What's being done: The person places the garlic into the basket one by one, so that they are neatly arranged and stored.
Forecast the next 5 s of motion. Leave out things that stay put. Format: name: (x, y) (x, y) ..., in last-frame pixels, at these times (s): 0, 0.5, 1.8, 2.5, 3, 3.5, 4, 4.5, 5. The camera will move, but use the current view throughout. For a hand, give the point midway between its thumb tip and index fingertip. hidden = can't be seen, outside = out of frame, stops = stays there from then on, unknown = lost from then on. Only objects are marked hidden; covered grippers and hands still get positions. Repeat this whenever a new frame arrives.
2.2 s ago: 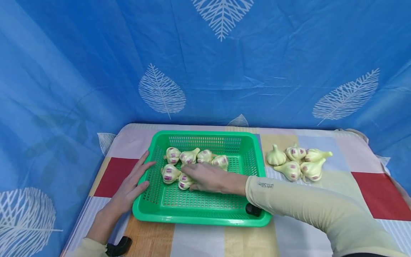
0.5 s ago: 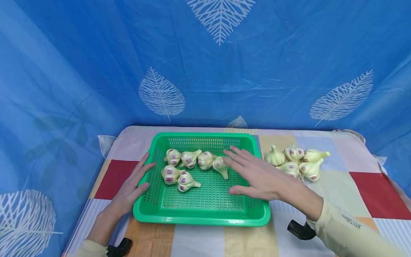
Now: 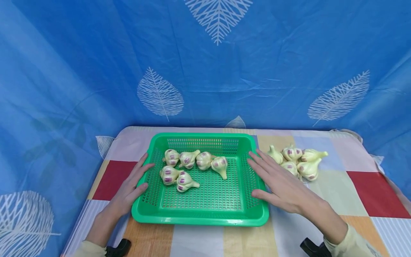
garlic bulb: (309, 170) (309, 170) (309, 170) (309, 169) (310, 170) (312, 171) (319, 172) (318, 168) (304, 168)
right hand: (252, 176) (275, 184) (322, 186) (316, 169) (315, 171) (319, 173) (325, 173) (323, 170) (310, 170)

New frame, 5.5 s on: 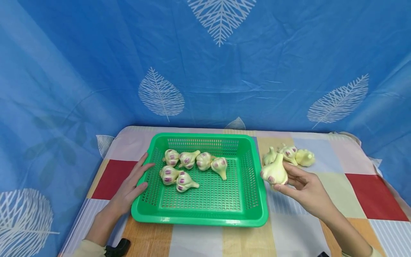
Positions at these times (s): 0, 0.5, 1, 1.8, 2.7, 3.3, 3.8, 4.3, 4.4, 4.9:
garlic bulb: (275, 173) (244, 176) (220, 181) (208, 181) (206, 178) stops
right hand: (280, 174) (247, 176) (221, 181) (207, 182) (205, 179) (207, 179) (211, 177) (218, 178) (221, 178) (245, 181)

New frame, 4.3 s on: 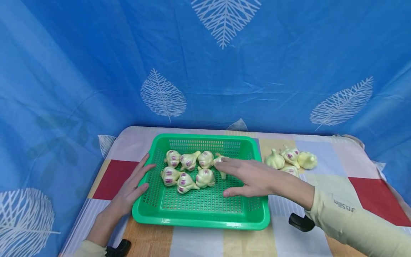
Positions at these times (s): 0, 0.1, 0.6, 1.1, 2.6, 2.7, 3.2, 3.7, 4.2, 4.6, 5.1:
garlic bulb: (308, 161) (308, 161) (308, 161) (308, 161) (308, 161) (308, 161) (308, 161) (307, 161) (308, 160) (308, 161) (320, 162)
right hand: (220, 181) (223, 181) (247, 184) (277, 194) (318, 185) (319, 181) (319, 163) (311, 156) (311, 157) (311, 158) (326, 160)

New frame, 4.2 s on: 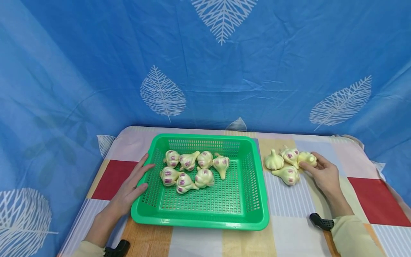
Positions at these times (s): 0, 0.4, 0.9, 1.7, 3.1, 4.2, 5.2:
garlic bulb: (307, 160) (308, 160) (320, 161) (307, 156) (236, 176) (224, 180) (221, 180)
right hand: (310, 157) (311, 158) (325, 160) (311, 154) (234, 176) (223, 187) (224, 187)

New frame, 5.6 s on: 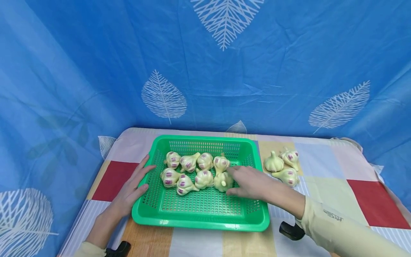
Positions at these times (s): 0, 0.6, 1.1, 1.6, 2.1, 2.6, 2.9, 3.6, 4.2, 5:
right hand: (228, 183) (240, 189) (268, 197) (281, 210) (296, 207) (301, 197) (300, 186) (294, 173) (293, 175) (300, 174)

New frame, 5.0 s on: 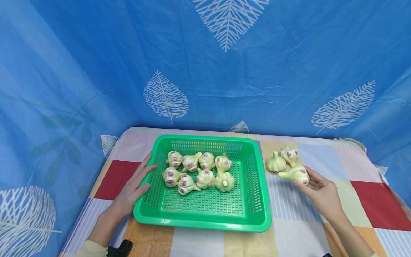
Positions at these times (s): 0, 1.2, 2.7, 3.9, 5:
garlic bulb: (297, 176) (265, 179) (182, 190) (179, 206) (174, 203)
right hand: (303, 175) (267, 177) (180, 187) (165, 196) (186, 196)

